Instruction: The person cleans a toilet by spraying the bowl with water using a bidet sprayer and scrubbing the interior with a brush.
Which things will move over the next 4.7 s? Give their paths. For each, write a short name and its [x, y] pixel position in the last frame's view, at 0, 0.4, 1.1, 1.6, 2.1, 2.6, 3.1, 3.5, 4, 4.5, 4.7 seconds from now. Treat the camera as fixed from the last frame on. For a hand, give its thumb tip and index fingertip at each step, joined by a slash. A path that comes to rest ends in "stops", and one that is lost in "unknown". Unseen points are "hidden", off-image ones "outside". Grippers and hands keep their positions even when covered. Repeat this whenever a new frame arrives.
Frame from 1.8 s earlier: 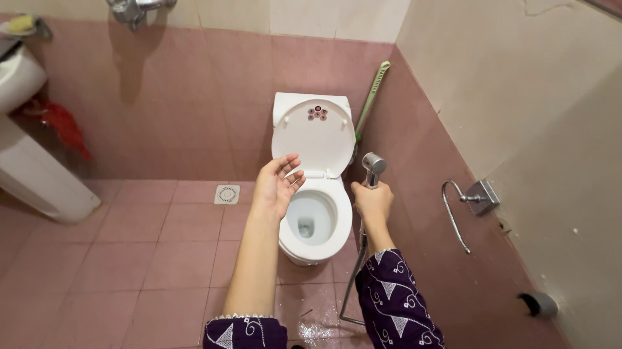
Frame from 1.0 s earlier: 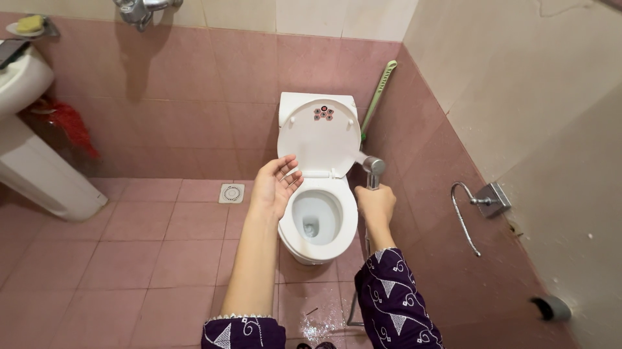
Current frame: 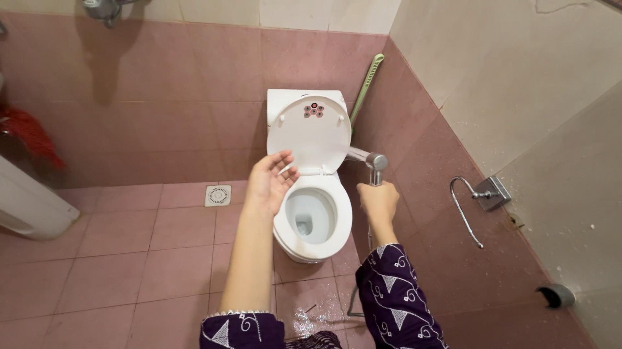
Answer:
chrome bidet sprayer: [376, 175] [365, 181] [362, 184] [357, 184] [364, 182] [361, 184] [364, 185] [364, 186] [400, 203] [487, 276] [497, 289]
left hand: [276, 154]/[289, 153] [264, 156]/[276, 155] [264, 160]/[276, 159] [267, 164]/[278, 162] [264, 165]/[274, 163] [266, 164]/[277, 163] [268, 166]/[279, 165] [289, 168]/[299, 169] [338, 179]/[349, 181] [432, 229]/[440, 236] [459, 241]/[465, 252]
right hand: [363, 186]/[365, 196] [356, 193]/[357, 200] [355, 199]/[356, 203] [350, 196]/[351, 199] [355, 195]/[356, 199] [350, 194]/[352, 203] [353, 196]/[357, 203] [349, 192]/[350, 199] [383, 197]/[385, 209] [467, 253]/[465, 267] [477, 266]/[475, 278]

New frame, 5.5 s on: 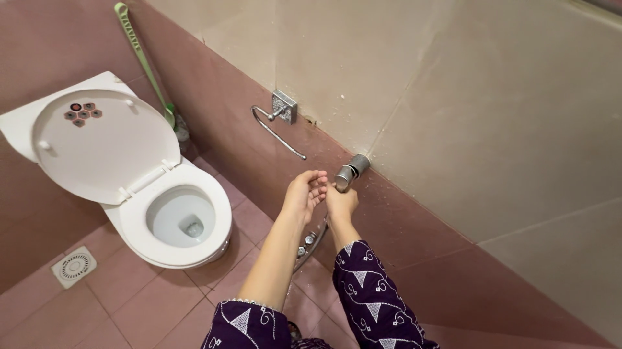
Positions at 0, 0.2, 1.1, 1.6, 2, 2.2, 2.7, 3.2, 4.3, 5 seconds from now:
chrome bidet sprayer: [340, 188] [341, 187] [340, 182] [324, 190] stops
green toilet brush: [147, 68] [147, 68] [147, 68] [147, 68] [147, 68] [147, 68] [147, 68] [147, 68] [165, 74] [171, 86]
left hand: [314, 172]/[323, 174] [314, 173]/[324, 174] [304, 173]/[313, 172] [268, 184]/[270, 176] [177, 177]/[182, 165] [111, 151]/[124, 140] outside outside/[20, 23] [59, 29]/[73, 30] [82, 72]/[92, 73]
right hand: [327, 181]/[331, 186] [329, 183]/[332, 187] [327, 178]/[352, 192] [299, 163]/[294, 168] [200, 141]/[203, 152] [154, 118]/[160, 130] [62, 7]/[73, 20] [81, 28]/[93, 20] [152, 47]/[155, 45] [158, 64]/[162, 64]

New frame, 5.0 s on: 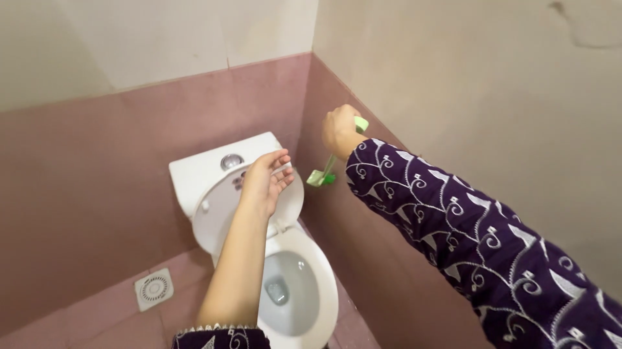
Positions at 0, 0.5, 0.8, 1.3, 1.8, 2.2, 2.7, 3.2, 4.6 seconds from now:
green toilet brush: [333, 158] [334, 226] [303, 295] [298, 328] [296, 326] [298, 330] [310, 330] [296, 343] [318, 327]
left hand: [277, 155]/[283, 154] [266, 231]/[272, 228] [268, 284]/[276, 279] [269, 328]/[274, 322] [263, 344]/[269, 337] [270, 340]/[276, 332] outside/[275, 342] outside outside/[250, 344]
right hand: [336, 138]/[338, 136] [339, 219]/[343, 218] [323, 294]/[327, 294] [311, 337]/[315, 340] [307, 347]/[308, 342] [305, 345]/outside outside/[326, 342] outside [333, 345]/[334, 342]

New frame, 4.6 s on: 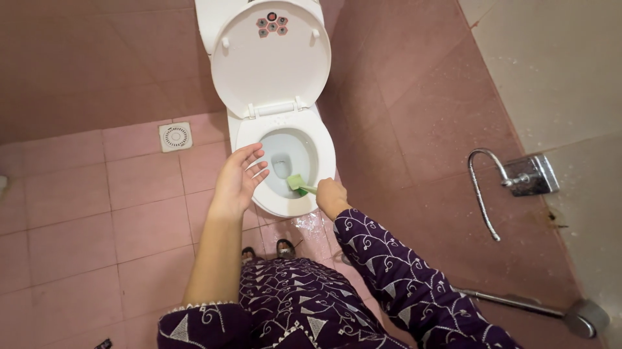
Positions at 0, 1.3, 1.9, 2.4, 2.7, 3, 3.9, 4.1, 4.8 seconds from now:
green toilet brush: [311, 190] [276, 173] [267, 157] [276, 165] [270, 158] [273, 154] [276, 150] [290, 148] [276, 148]
left hand: [250, 148]/[258, 146] [217, 116]/[227, 117] [205, 101]/[215, 103] [206, 95]/[217, 98] [208, 95]/[218, 98] [205, 98]/[215, 101] [204, 100]/[216, 102] [201, 105]/[214, 106] [206, 104]/[218, 106]
right hand: [323, 194]/[323, 194] [289, 180]/[292, 185] [279, 165]/[283, 171] [294, 167]/[299, 171] [284, 164]/[288, 169] [286, 162]/[284, 165] [292, 158]/[292, 161] [297, 161]/[297, 162] [292, 155]/[292, 158]

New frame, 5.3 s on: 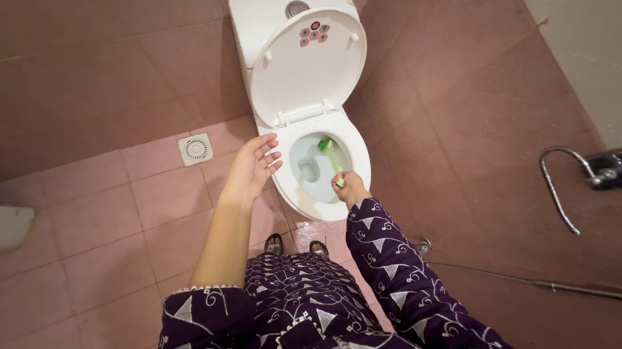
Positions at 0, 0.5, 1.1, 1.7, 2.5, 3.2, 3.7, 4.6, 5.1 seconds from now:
green toilet brush: [333, 162] [321, 176] [348, 188] [325, 185] [357, 176] [353, 184] [349, 160] [339, 162] [327, 170]
left hand: [264, 138]/[273, 137] [264, 137]/[274, 137] [280, 136]/[289, 135] [273, 141]/[283, 140] [274, 143]/[284, 143] [275, 139]/[285, 138] [272, 143]/[283, 141] [277, 138]/[286, 135] [276, 140]/[288, 136]
right hand: [342, 175]/[342, 174] [341, 181]/[341, 185] [365, 184]/[368, 183] [342, 190]/[347, 194] [373, 182]/[374, 183] [376, 184]/[374, 183] [369, 172]/[369, 173] [354, 166]/[355, 169] [344, 168]/[346, 173]

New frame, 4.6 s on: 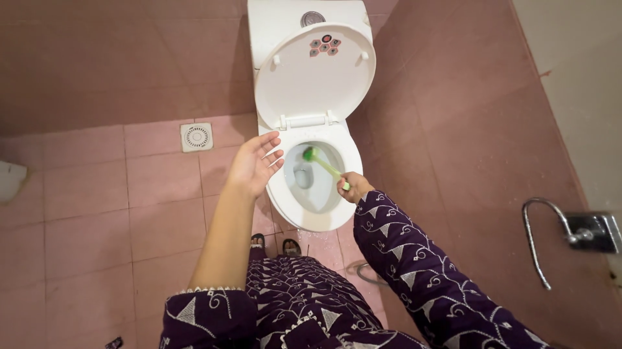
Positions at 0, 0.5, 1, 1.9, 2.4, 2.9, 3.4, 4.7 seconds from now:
green toilet brush: [328, 169] [315, 175] [329, 162] [328, 160] [312, 166] [328, 153] [311, 165] [319, 166]
left hand: [264, 137]/[275, 135] [264, 138]/[277, 136] [263, 141]/[275, 138] [250, 149]/[263, 145] [246, 154]/[259, 148] [236, 147]/[249, 141] [236, 143]/[250, 139] [253, 149]/[265, 147]
right hand: [342, 175]/[343, 179] [332, 176]/[333, 181] [340, 167]/[339, 169] [338, 165]/[337, 165] [326, 168]/[327, 172] [339, 157]/[338, 158] [325, 165]/[326, 168] [335, 171]/[335, 176]

